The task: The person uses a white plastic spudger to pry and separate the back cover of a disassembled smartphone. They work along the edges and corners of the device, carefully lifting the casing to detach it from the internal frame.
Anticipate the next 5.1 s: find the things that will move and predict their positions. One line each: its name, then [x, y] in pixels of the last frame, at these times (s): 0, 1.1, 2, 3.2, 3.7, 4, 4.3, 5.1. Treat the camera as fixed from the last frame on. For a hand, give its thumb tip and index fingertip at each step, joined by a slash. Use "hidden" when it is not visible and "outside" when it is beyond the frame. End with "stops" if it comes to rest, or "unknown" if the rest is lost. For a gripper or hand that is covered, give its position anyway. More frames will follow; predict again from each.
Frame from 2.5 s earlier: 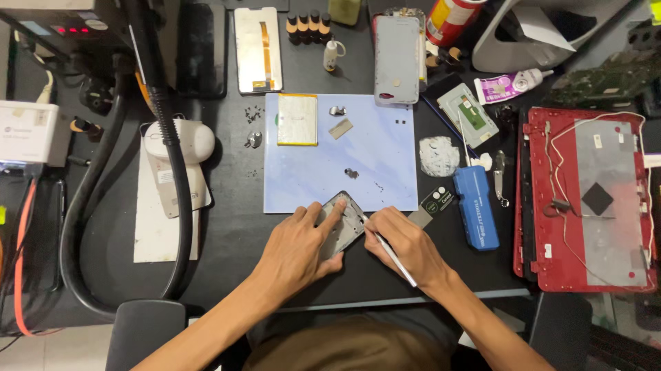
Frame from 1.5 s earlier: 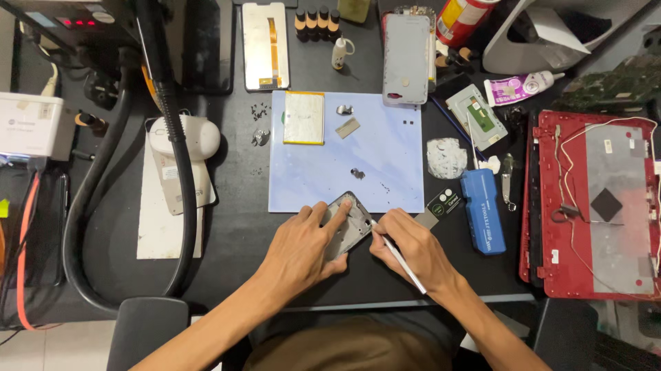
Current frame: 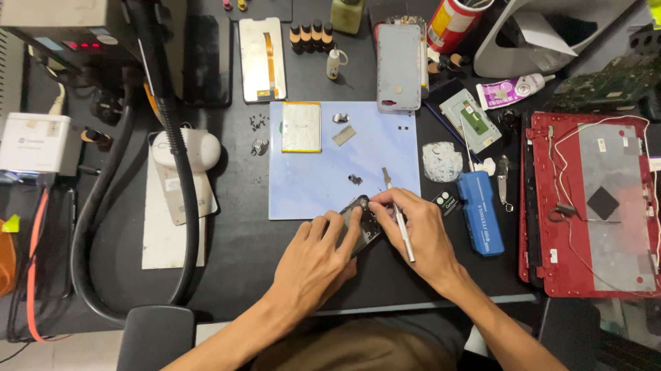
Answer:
white-handled pry tool: [399, 215] [385, 214] [411, 211] [400, 248] [399, 264] [399, 262] [398, 259] [392, 254]
left hand: [347, 261]/[353, 209] [359, 266]/[348, 205] [364, 267]/[358, 201] [349, 268]/[349, 207] stops
right hand: [374, 208]/[376, 200] [365, 208]/[376, 205] [393, 197]/[393, 200] [387, 243]/[389, 222] [382, 253]/[383, 238] [382, 253]/[382, 239] [381, 249]/[383, 238] [376, 244]/[377, 233]

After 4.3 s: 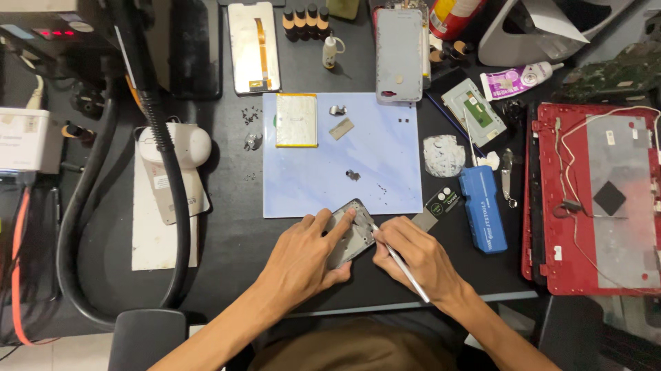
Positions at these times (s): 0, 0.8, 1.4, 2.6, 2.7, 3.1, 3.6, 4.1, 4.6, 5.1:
white-handled pry tool: [398, 260] [392, 255] [397, 263] [397, 263] [395, 262] [391, 261] [400, 256] [406, 224] [388, 216] [374, 218]
left hand: [346, 271]/[350, 210] [345, 270]/[348, 210] [345, 271]/[346, 209] [346, 271]/[347, 209] [346, 270]/[347, 210] [349, 271]/[347, 211] [351, 271]/[348, 211] [337, 252]/[352, 208] [329, 249]/[348, 207] [330, 251]/[339, 212]
right hand: [380, 249]/[382, 238] [375, 244]/[376, 233] [376, 249]/[381, 237] [380, 251]/[381, 238] [379, 250]/[382, 239] [375, 248]/[377, 238] [385, 245]/[385, 231] [380, 220]/[383, 206] [364, 212]/[375, 203] [359, 217]/[369, 208]

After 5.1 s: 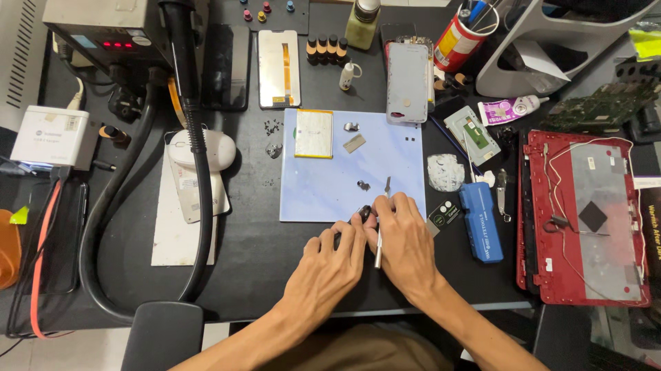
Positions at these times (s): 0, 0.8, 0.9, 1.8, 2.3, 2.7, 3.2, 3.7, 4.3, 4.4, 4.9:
grey smartphone frame: [354, 229] [359, 234] [361, 234] [367, 236] [366, 238] [367, 239] [368, 240] [370, 239] [369, 239] [367, 239] [356, 231]
white-handled pry tool: [382, 223] [390, 222] [394, 223] [418, 216] [403, 228] [398, 234] [396, 234] [398, 232] [401, 229] [406, 229] [429, 215]
left hand: [340, 251]/[351, 215] [341, 258]/[352, 213] [342, 258]/[353, 214] [365, 270]/[354, 209] [355, 264]/[358, 214] [346, 260]/[363, 222] [345, 259]/[363, 223] [348, 257]/[365, 221] [363, 270]/[360, 219] [362, 270]/[358, 216] [357, 261]/[347, 200]
right hand: [368, 221]/[378, 213] [372, 226]/[384, 216] [376, 224]/[387, 215] [398, 208]/[395, 200] [383, 223]/[388, 214] [376, 228]/[390, 222] [378, 228]/[390, 223] [377, 228]/[392, 222] [385, 222]/[392, 214] [386, 222]/[392, 214] [409, 204]/[417, 204]

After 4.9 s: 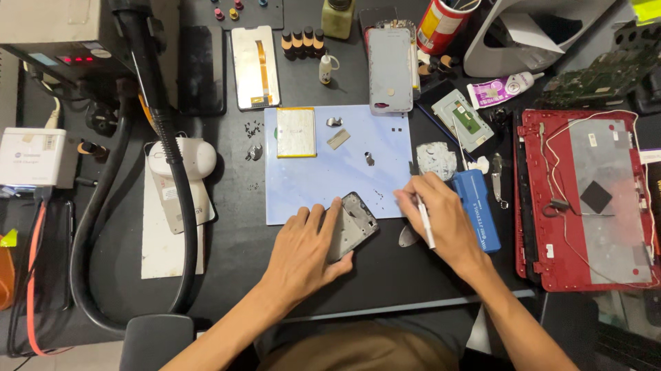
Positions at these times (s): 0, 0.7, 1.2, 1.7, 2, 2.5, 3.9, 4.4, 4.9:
white-handled pry tool: [421, 206] [403, 253] [401, 248] [398, 250] [398, 247] [401, 249] [419, 254] [409, 274] [403, 253]
right hand: [399, 196]/[408, 196] [382, 243]/[385, 227] [383, 238]/[383, 227] [380, 240]/[381, 228] [381, 238]/[380, 225] [380, 237]/[382, 227] [388, 240]/[389, 225] [389, 260]/[398, 252] [380, 241]/[385, 230]

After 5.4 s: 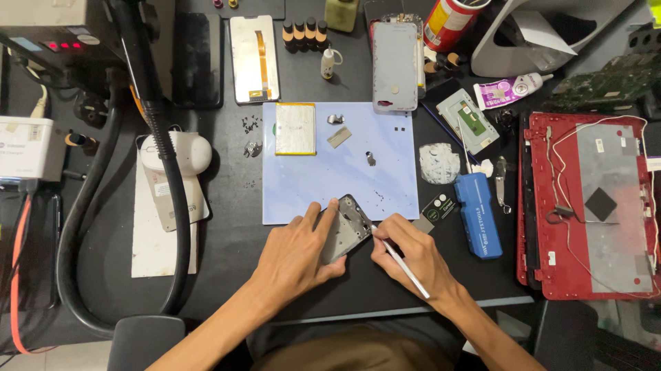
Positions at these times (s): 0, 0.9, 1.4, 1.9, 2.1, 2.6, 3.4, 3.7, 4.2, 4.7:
left hand: [341, 263]/[328, 198] [342, 263]/[329, 197] [342, 264]/[330, 198] [343, 266]/[331, 199] [342, 265]/[331, 199] [343, 265]/[332, 199] [345, 267]/[335, 211] [347, 268]/[335, 212] [344, 266]/[337, 213] [349, 268]/[334, 206]

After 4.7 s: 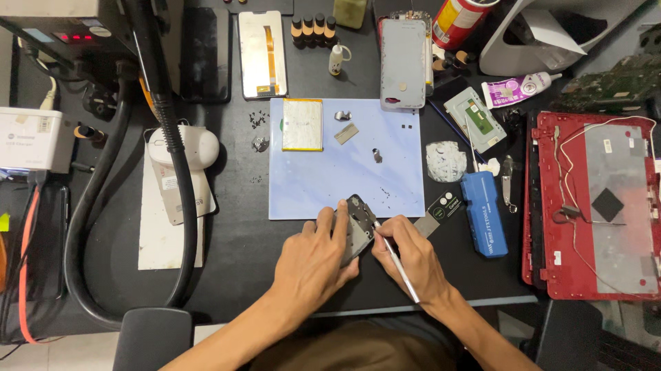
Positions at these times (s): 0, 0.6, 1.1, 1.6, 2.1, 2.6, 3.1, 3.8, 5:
white-handled pry tool: [396, 259] [393, 253] [391, 246] [396, 243] [388, 246] [405, 230] [410, 214] [398, 218] [398, 230]
left hand: [354, 264]/[340, 202] [348, 260]/[335, 196] [346, 255]/[331, 191] [343, 254]/[331, 190] [343, 255]/[330, 192] [344, 257]/[334, 192] [348, 259]/[352, 199] [332, 244]/[349, 203] [348, 274]/[356, 208]
right hand: [376, 239]/[383, 231] [375, 237]/[378, 226] [373, 231]/[375, 221] [376, 227]/[380, 219] [370, 230]/[372, 222] [388, 214]/[388, 205] [380, 204]/[382, 200] [369, 210]/[379, 205] [382, 223]/[391, 214]

